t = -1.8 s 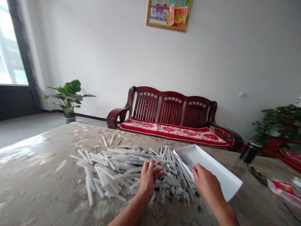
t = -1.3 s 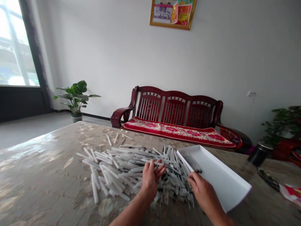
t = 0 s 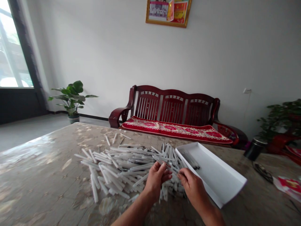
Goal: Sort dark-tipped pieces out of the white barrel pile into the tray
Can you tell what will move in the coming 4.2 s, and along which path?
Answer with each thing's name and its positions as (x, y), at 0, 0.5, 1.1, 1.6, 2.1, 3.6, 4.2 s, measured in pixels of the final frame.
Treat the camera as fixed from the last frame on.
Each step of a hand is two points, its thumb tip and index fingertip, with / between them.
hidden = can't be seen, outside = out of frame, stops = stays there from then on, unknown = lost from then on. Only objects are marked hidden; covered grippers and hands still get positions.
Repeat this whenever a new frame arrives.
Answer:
white pen barrel: (161, 163) (161, 161) (154, 159) (154, 159) (156, 159) (162, 162) (164, 165)
left hand: (166, 162)/(164, 165) (162, 159)/(161, 162) (157, 157)/(155, 158) (157, 157)/(154, 157) (160, 158)/(157, 159) (162, 160)/(159, 161) (164, 162)/(161, 163)
right hand: (179, 173)/(179, 177) (172, 161)/(172, 167) (196, 179)/(192, 179) (199, 185)/(196, 186) (190, 173)/(188, 175) (171, 162)/(172, 163) (172, 166)/(172, 166)

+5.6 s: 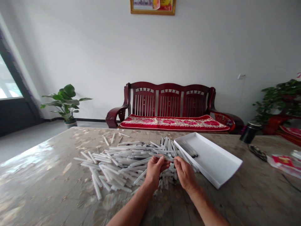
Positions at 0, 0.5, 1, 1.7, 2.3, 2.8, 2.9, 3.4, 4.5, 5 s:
white pen barrel: (164, 158) (164, 159) (165, 158) (166, 168) (158, 156) (162, 156) (163, 156) (164, 158) (190, 144) (194, 146)
left hand: (166, 156)/(163, 158) (166, 157)/(164, 159) (167, 157)/(164, 158) (168, 160)/(169, 167) (160, 153)/(158, 154) (163, 155)/(160, 156) (163, 156)/(160, 156) (166, 158)/(163, 158) (172, 166)/(171, 165) (167, 165)/(170, 165)
right hand: (174, 159)/(172, 164) (173, 160)/(173, 165) (175, 157)/(176, 168) (174, 158)/(172, 162) (174, 163)/(172, 161) (173, 162)/(170, 159) (173, 161)/(169, 160) (171, 164)/(168, 163) (193, 136)/(191, 139) (191, 140)/(191, 143)

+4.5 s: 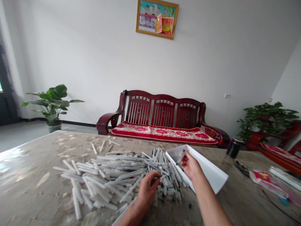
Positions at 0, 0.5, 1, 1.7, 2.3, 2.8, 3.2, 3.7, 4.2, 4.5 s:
left hand: (162, 180)/(161, 178) (158, 179)/(161, 179) (157, 180)/(161, 180) (156, 181)/(161, 179) (156, 180)/(161, 180) (156, 181)/(162, 180) (158, 178)/(162, 175) (153, 168)/(153, 173) (153, 168)/(150, 170) (153, 169)/(152, 171)
right hand: (184, 149)/(182, 152) (182, 153)/(182, 156) (180, 158)/(178, 157) (200, 179)/(197, 181) (187, 176)/(184, 177) (179, 178)/(175, 176) (173, 169)/(168, 166) (169, 175)/(164, 169) (169, 175)/(165, 171) (169, 176)/(165, 171)

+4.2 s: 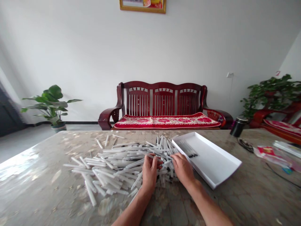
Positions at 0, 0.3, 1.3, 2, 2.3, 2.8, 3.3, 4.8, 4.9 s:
thin dark-tipped pen refill: hidden hidden hidden hidden hidden (173, 147) (168, 152) hidden hidden
left hand: (157, 155)/(155, 157) (157, 156)/(157, 158) (155, 154)/(155, 156) (154, 153)/(153, 155) (151, 152)/(150, 156) (153, 153)/(151, 154) (157, 154)/(154, 156) (160, 156)/(156, 157) (160, 156)/(157, 157)
right hand: (174, 159)/(170, 156) (174, 160)/(170, 156) (168, 156)/(168, 158) (168, 155)/(165, 155) (177, 158)/(173, 159) (165, 151)/(165, 151) (162, 155)/(161, 154) (167, 159)/(165, 158) (167, 159)/(165, 158)

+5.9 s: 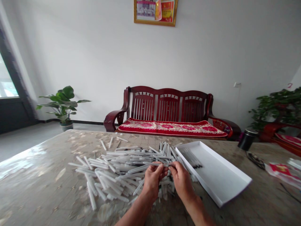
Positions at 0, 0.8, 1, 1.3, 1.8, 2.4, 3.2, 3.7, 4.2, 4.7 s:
white pen barrel: (162, 165) (163, 165) (162, 165) (162, 165) (162, 166) (161, 171) (155, 162) (156, 163) (161, 163) (163, 163)
right hand: (171, 166)/(169, 166) (172, 164)/(170, 174) (170, 165)/(169, 170) (170, 165)/(169, 170) (171, 162)/(171, 173) (172, 177)/(170, 177) (175, 160)/(175, 159) (172, 164)/(173, 163) (173, 163)/(174, 163) (170, 163)/(169, 161)

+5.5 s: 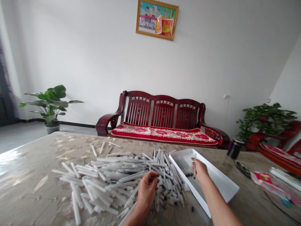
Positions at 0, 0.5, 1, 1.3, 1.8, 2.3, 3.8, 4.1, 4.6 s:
white pen barrel: (194, 168) (189, 164) hidden hidden hidden hidden hidden hidden hidden
white pen barrel: hidden hidden hidden hidden (146, 167) (142, 170) (141, 168) (145, 168) (156, 173)
left hand: (161, 176)/(158, 177) (158, 174)/(156, 176) (152, 170)/(151, 170) (146, 167)/(145, 164) (152, 168)/(151, 166) (145, 163)/(145, 166) (144, 164)/(142, 167) (151, 166)/(149, 169) (158, 171)/(155, 173)
right hand: (191, 155)/(191, 159) (185, 159)/(184, 158) (184, 159)/(181, 158) (169, 161)/(167, 159) (169, 165)/(166, 164) (167, 166)/(165, 166) (171, 173)/(168, 174) (170, 176)/(167, 177) (167, 181)/(164, 175)

